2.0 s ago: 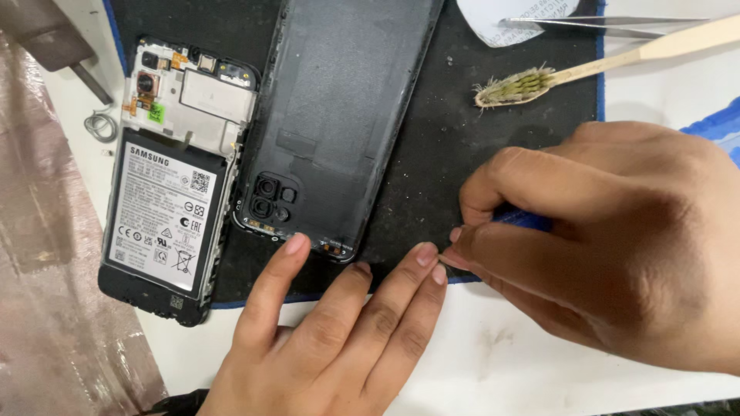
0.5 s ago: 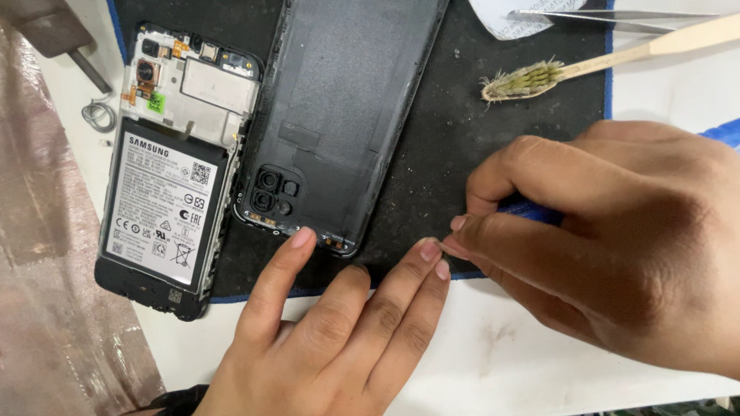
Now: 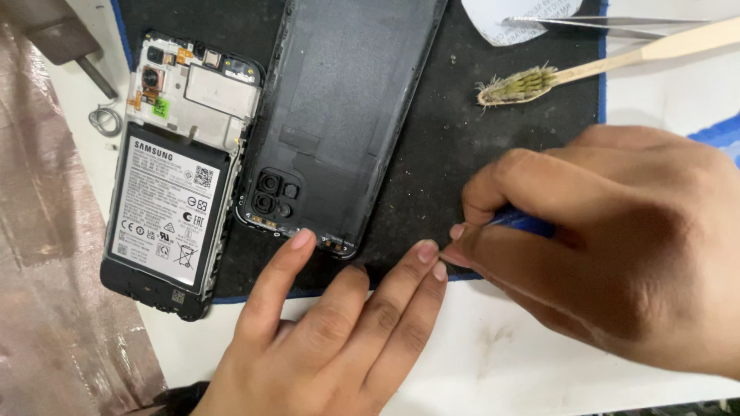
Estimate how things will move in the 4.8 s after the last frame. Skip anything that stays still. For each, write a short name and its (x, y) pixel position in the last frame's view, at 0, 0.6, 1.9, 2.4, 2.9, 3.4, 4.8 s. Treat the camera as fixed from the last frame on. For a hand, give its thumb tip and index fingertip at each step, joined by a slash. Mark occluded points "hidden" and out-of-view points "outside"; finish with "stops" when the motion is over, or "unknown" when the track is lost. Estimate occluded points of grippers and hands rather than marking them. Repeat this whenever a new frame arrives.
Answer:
blue utility knife: (539, 221) (585, 206) (560, 206) (575, 203) (568, 235) hidden (589, 231)
left hand: (396, 310)/(421, 265) (405, 290)/(406, 236) (399, 295)/(413, 253) (385, 296)/(416, 256) (396, 302)/(396, 266) (391, 300)/(418, 252) (402, 303)/(414, 256)
right hand: (472, 286)/(479, 258) (488, 286)/(469, 264) (521, 308)/(471, 280) (513, 308)/(467, 273) (499, 312)/(459, 277) (505, 296)/(471, 262) (488, 314)/(460, 273)

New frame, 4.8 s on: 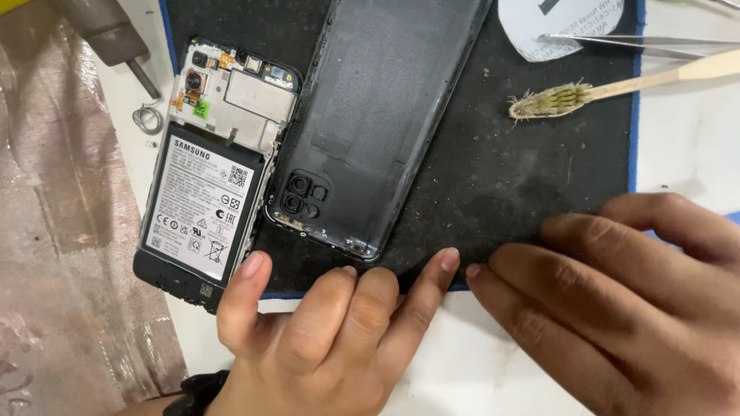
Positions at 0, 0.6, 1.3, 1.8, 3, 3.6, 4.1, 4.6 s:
blue utility knife: (613, 245) (595, 235) (575, 223) (565, 232) (564, 238) (566, 244) (572, 246) (592, 234)
left hand: (420, 305)/(434, 260) (413, 291)/(433, 252) (402, 281)/(426, 245) (411, 300)/(423, 255) (412, 289)/(423, 251) (422, 288)/(428, 251) (413, 294)/(425, 252) (395, 309)/(433, 259)
right hand: (506, 321)/(479, 279) (514, 311)/(482, 285) (477, 270)/(482, 250) (474, 286)/(474, 259) (479, 296)/(476, 265) (481, 300)/(476, 272) (478, 297)/(480, 268) (525, 279)/(517, 252)

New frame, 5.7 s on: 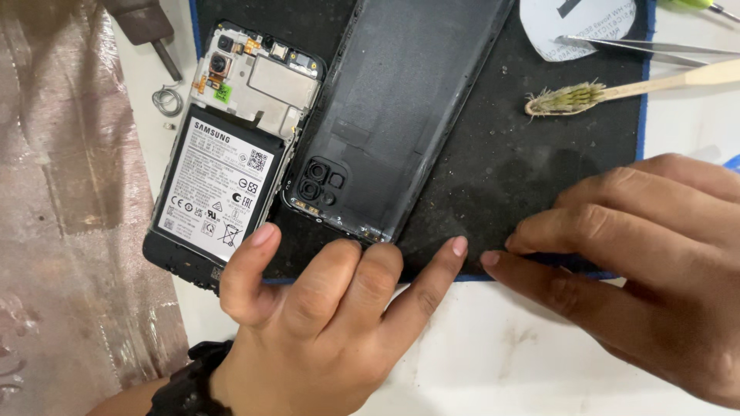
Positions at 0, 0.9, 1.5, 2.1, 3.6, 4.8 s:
blue utility knife: (613, 229) (605, 228) (600, 227) (598, 224) (652, 186) hidden
left hand: (422, 274)/(445, 245) (413, 277)/(432, 245) (430, 288)/(446, 261) (432, 284)/(439, 260) (420, 295)/(404, 276) (410, 287)/(411, 271)
right hand: (509, 305)/(507, 281) (526, 310)/(496, 279) (536, 311)/(494, 287) (545, 310)/(490, 277) (560, 217)/(530, 202) (738, 178)/(737, 136)

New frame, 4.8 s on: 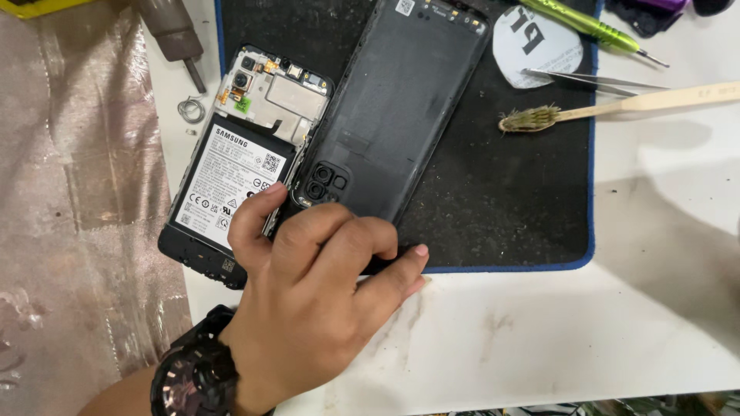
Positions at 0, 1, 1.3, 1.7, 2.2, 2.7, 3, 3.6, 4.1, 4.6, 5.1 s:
blue utility knife: hidden (574, 238) (578, 233) (601, 220) (594, 225) (602, 233) stops
black phone back cover: (395, 112) (395, 112) (395, 112) (395, 112) (395, 112) (395, 112) (395, 112) (395, 112) (400, 109) (508, 67) (309, 287)
left hand: (408, 279)/(409, 263) (403, 284)/(393, 282) (393, 264)/(362, 249) (212, 193)/(179, 183) (222, 189)/(210, 183) (216, 201)/(197, 194) (211, 211)/(190, 201) (190, 193)/(169, 210) (167, 173)/(141, 188) (254, 224)/(205, 151) (343, 307)/(303, 158)
right hand: (673, 195)/(668, 162) (485, 279)/(470, 244) (486, 284)/(472, 246) (502, 276)/(487, 243) (501, 279)/(492, 242) (566, 331)/(554, 303) (570, 328)/(552, 292) (525, 361)/(482, 316) (453, 226)/(381, 184) (549, 189)/(528, 165) outside

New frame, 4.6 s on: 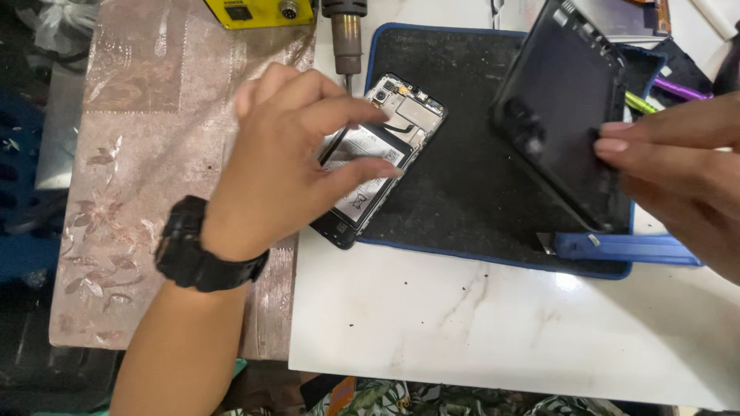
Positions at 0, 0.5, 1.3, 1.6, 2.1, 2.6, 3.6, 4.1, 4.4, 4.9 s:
blue utility knife: (624, 248) (624, 248) (570, 211) (570, 212) (570, 214) (549, 212) (548, 218) (545, 221) stops
black phone back cover: (561, 116) (394, 249) (388, 287) (405, 290) (437, 291) (444, 297) (417, 302) stops
left hand: (394, 176)/(381, 119) (460, 233)/(456, 127) (474, 288)/(478, 182) (486, 283)/(473, 142) (502, 266)/(478, 143) (499, 262)/(487, 145) (503, 260)/(500, 156) (502, 260)/(492, 156) (497, 264)/(499, 162) (498, 259)/(496, 164)
right hand: (600, 181)/(593, 155) (500, 323)/(471, 283) (584, 225)/(548, 189) (534, 216)/(511, 188) (502, 214)/(493, 193) (500, 224)/(491, 197) (499, 228)/(490, 204) (507, 240)/(490, 211) stops

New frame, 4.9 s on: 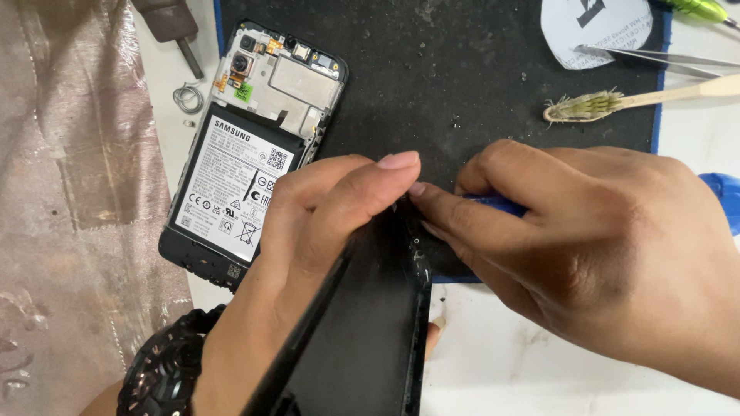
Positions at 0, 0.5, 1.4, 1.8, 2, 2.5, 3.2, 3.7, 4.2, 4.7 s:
blue utility knife: (520, 208) (546, 215) (532, 240) (522, 249) (529, 239) (545, 215) (559, 213) (568, 212) (563, 185) (570, 171)
black phone back cover: (356, 324) (377, 329) (363, 329) (351, 320) (361, 336) (375, 336) (391, 321) (358, 340) (368, 338) (367, 339)
left hand: (432, 309)/(408, 167) (423, 328)/(404, 191) (443, 321)/(400, 233) (442, 248)/(408, 219) (430, 323)/(391, 269) (422, 372)/(402, 286) (424, 393)/(419, 325) (413, 338)/(397, 276) (415, 409)/(395, 287) (416, 339)/(398, 305)
right hand: (469, 244)/(427, 211) (466, 258)/(448, 228) (468, 290)/(434, 235) (464, 278)/(431, 243) (477, 248)/(460, 209) (466, 253)/(470, 230) (460, 243)/(473, 223) (463, 243)/(474, 221) (464, 278)/(460, 244) (468, 303)/(446, 272)

